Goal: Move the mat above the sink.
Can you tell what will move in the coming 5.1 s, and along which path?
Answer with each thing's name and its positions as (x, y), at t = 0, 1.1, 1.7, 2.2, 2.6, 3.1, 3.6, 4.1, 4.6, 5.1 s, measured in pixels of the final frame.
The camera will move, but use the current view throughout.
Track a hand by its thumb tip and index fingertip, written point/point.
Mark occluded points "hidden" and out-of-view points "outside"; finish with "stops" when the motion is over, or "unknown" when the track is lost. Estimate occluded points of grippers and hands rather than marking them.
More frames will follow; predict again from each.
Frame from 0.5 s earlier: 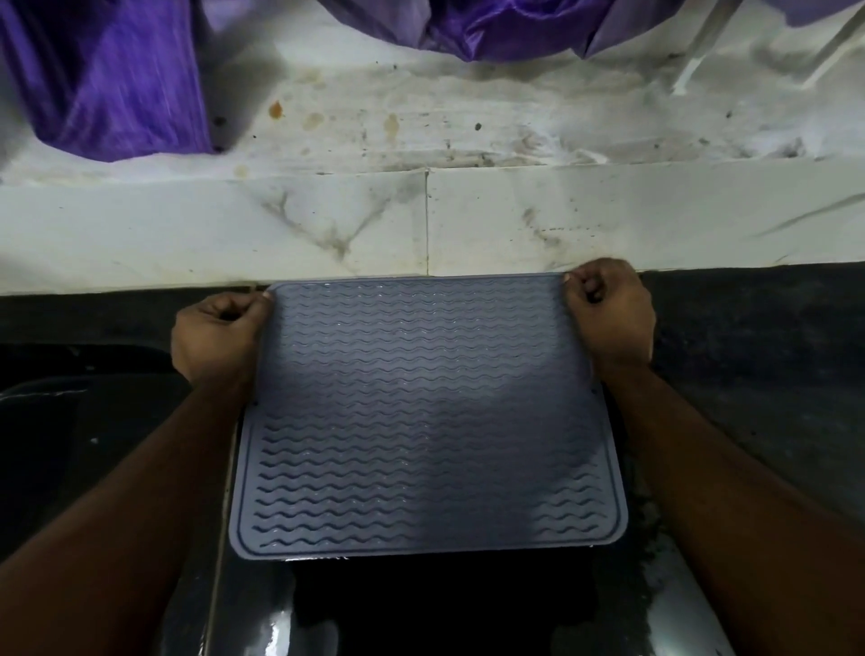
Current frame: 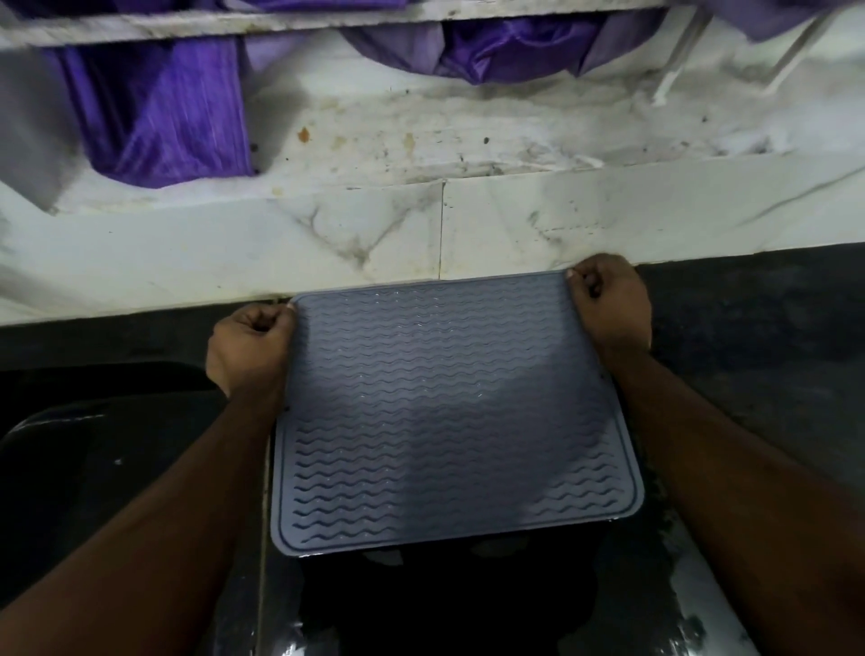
left hand: (289, 299)/(285, 315) (286, 318)/(285, 323) (279, 321)/(280, 323) (276, 321)/(281, 326) (250, 415)/(253, 410) (257, 496)/(261, 474) (266, 494)/(269, 477) (273, 493)/(265, 479) (274, 490)/(269, 482) (276, 490)/(272, 483)
right hand: (572, 273)/(579, 280) (538, 315)/(549, 285) (321, 347)/(331, 313) (323, 344)/(330, 311) (300, 419)/(299, 392) (317, 550)/(305, 522) (330, 543)/(310, 517) (338, 543)/(310, 520) (331, 548)/(311, 523) (326, 545)/(305, 519)

